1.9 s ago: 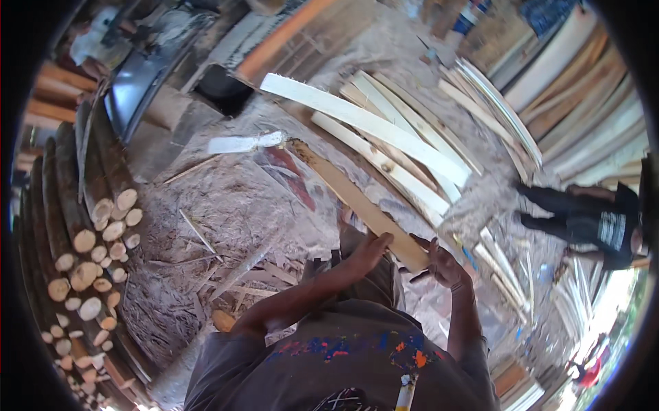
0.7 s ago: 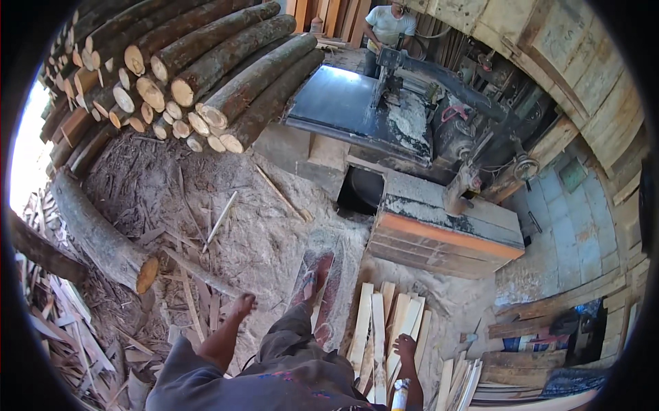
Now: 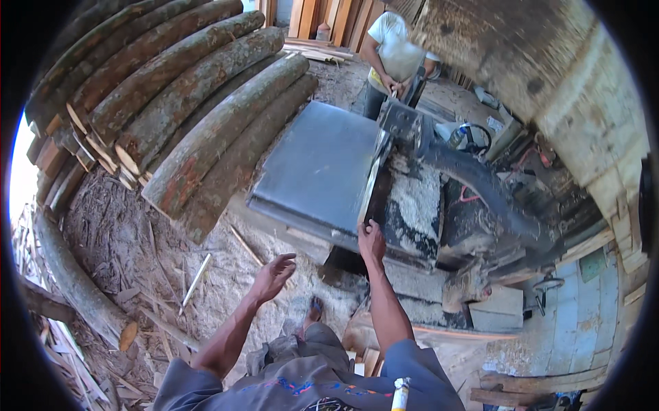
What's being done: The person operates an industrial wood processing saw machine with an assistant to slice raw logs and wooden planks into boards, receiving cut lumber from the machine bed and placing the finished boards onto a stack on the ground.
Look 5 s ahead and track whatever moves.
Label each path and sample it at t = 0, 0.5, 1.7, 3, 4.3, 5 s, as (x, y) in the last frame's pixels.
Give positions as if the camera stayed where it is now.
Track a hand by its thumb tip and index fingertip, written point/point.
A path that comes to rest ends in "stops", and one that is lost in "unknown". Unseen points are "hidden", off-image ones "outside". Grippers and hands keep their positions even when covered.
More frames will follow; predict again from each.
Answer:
long thin bark-covered slab: (373, 180) (361, 213) hidden hidden hidden hidden
wooden stick with blue swab tip: (466, 313) (466, 313) (466, 313) (466, 313) (455, 339) (408, 275)
left hand: (294, 268)/(294, 257) (352, 257)/(346, 245) outside (277, 335)/(274, 333) stops
right hand: (360, 225)/(370, 224) (335, 295)/(338, 304) unknown

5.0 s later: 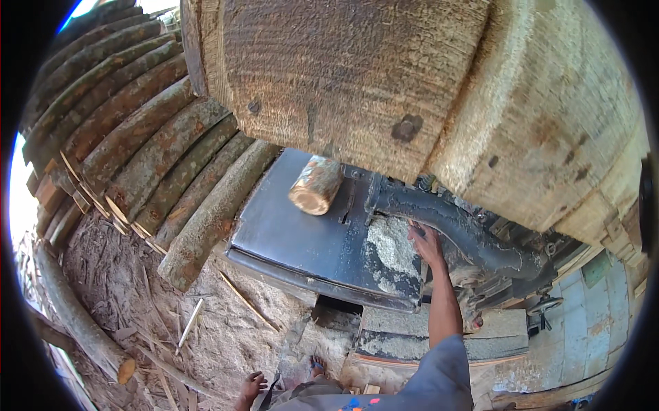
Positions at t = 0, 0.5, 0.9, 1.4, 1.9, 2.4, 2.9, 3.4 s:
wooden stick with blue swab tip: (387, 315) (336, 259) (327, 277) (453, 356) (464, 348) stops
log with mottled grey and orange bark: (321, 177) (321, 177) (321, 177) (321, 177) (321, 177) (284, 233) outside hidden
bark-sided offcut slab: hidden hidden hidden hidden hidden (339, 245) (315, 326) (292, 400)
left hand: (261, 377)/(260, 374) (243, 388)/(243, 387) (241, 407)/(241, 405) (218, 378)/(219, 378) (269, 310)/(271, 314) (267, 292)/(282, 299) (237, 376)/(255, 379) outside
right hand: (411, 229)/(410, 229) (340, 303)/(343, 296) (328, 317)/(333, 317) (439, 386)/(444, 383) (363, 302)/(367, 301) (321, 302)/(324, 306) (289, 397)/(295, 390) outside

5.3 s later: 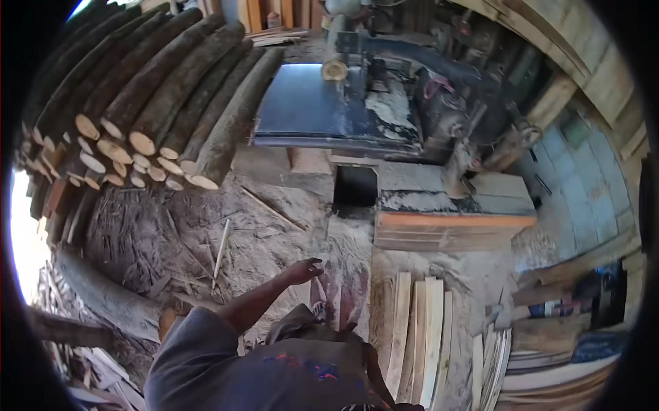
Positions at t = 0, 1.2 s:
log with mottled grey and orange bark: (336, 46) (285, 80)
left hand: (320, 278)/(317, 266) (281, 145)/(276, 149)
right hand: (366, 343)/(365, 342) (314, 133)/(318, 142)

